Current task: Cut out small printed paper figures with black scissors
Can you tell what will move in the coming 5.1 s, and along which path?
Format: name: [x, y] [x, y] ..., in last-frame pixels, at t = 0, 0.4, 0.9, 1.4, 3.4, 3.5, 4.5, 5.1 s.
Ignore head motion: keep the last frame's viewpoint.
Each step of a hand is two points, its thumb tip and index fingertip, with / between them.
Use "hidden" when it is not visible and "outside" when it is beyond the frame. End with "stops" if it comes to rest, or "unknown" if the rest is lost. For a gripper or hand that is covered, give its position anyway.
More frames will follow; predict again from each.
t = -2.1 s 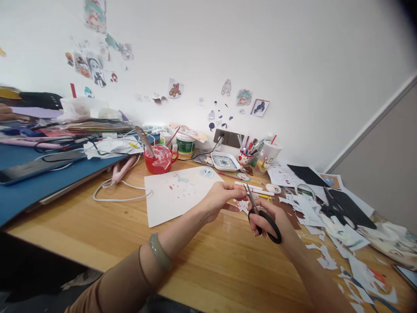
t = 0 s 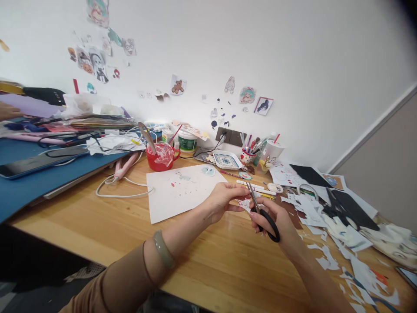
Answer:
left hand: [252, 190]/[251, 194] [252, 191]/[251, 194] [252, 190]/[252, 194] [252, 190]/[252, 194] [197, 186]/[194, 184] [196, 186]/[194, 184] [206, 183]/[205, 185] [241, 199]/[248, 195]

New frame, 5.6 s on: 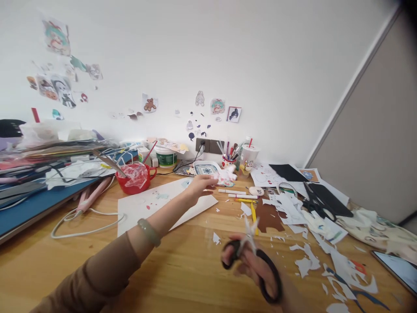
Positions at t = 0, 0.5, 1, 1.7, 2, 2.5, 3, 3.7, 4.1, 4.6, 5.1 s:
black scissors: [251, 252] [237, 196] [227, 208] [234, 209] [238, 208] [240, 207] [250, 200] [250, 199] [238, 208] stops
white paper with red printed figures: [226, 175] [179, 168] [189, 179] [214, 202] [215, 198] [219, 197] [224, 199] [215, 155] [205, 126] [204, 122] [215, 133]
left hand: [219, 181]/[218, 184] [178, 177]/[179, 179] [196, 189]/[193, 190] [222, 210]/[220, 212] [221, 207]/[218, 210] [217, 202]/[215, 205] [212, 198]/[210, 200] [212, 164]/[210, 166] [204, 140]/[203, 144] [203, 139]/[202, 142] [211, 147]/[210, 149]
right hand: [239, 248]/[228, 243] [237, 189]/[228, 190] [229, 200]/[223, 200] [221, 208]/[225, 202] [225, 206]/[228, 199] [226, 207]/[229, 198] [238, 196]/[241, 190] [239, 196]/[242, 191] [226, 206]/[230, 201] [225, 208]/[230, 203] [227, 207]/[234, 204]

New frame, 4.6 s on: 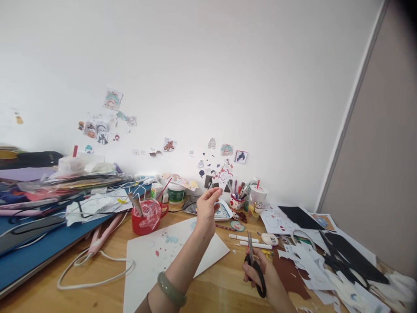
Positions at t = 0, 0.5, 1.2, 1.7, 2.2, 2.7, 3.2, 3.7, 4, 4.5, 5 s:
white paper with red printed figures: [223, 175] [232, 185] [251, 224] [248, 225] [246, 222] [248, 222] [249, 222] [253, 238] [251, 241] [252, 244] [250, 250]
left hand: [222, 189]/[219, 189] [229, 197]/[226, 196] [245, 238]/[241, 238] [245, 241]/[243, 241] [245, 241]/[243, 242] [245, 242]/[243, 242] [245, 242]/[243, 242] [235, 232]/[235, 235] [236, 233]/[234, 234] [239, 235]/[236, 238] [238, 242]/[233, 244]
right hand: [241, 262]/[245, 255] [244, 261]/[250, 257] [245, 270]/[254, 260] [244, 274]/[253, 261] [242, 272]/[253, 262] [243, 270]/[254, 263] [244, 271]/[255, 263] [245, 275]/[254, 266] [244, 275]/[253, 266] [247, 275]/[257, 278] [243, 275]/[257, 277]

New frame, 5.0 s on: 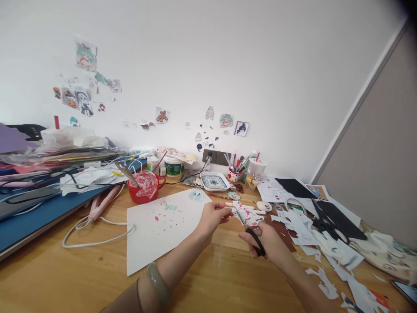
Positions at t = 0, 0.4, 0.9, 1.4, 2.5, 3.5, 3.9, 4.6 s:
black scissors: [250, 232] [249, 241] [264, 223] [253, 237] stops
white paper with red printed figures: [246, 215] [243, 227] [237, 240] stops
tiny paper cutout: hidden [230, 211] [238, 204] [241, 213] stops
left hand: [234, 208]/[230, 210] [233, 208]/[227, 210] [239, 201]/[236, 203] [242, 214]/[239, 218] [241, 216]/[238, 218] [241, 215]/[238, 218] [239, 214]/[237, 215] [238, 214]/[236, 214]
right hand: [238, 235]/[251, 236] [239, 242]/[247, 245] [250, 226]/[251, 219] [240, 240]/[236, 227] [239, 242]/[239, 232] [242, 242]/[245, 234] [241, 244]/[245, 235] [241, 247]/[242, 235]

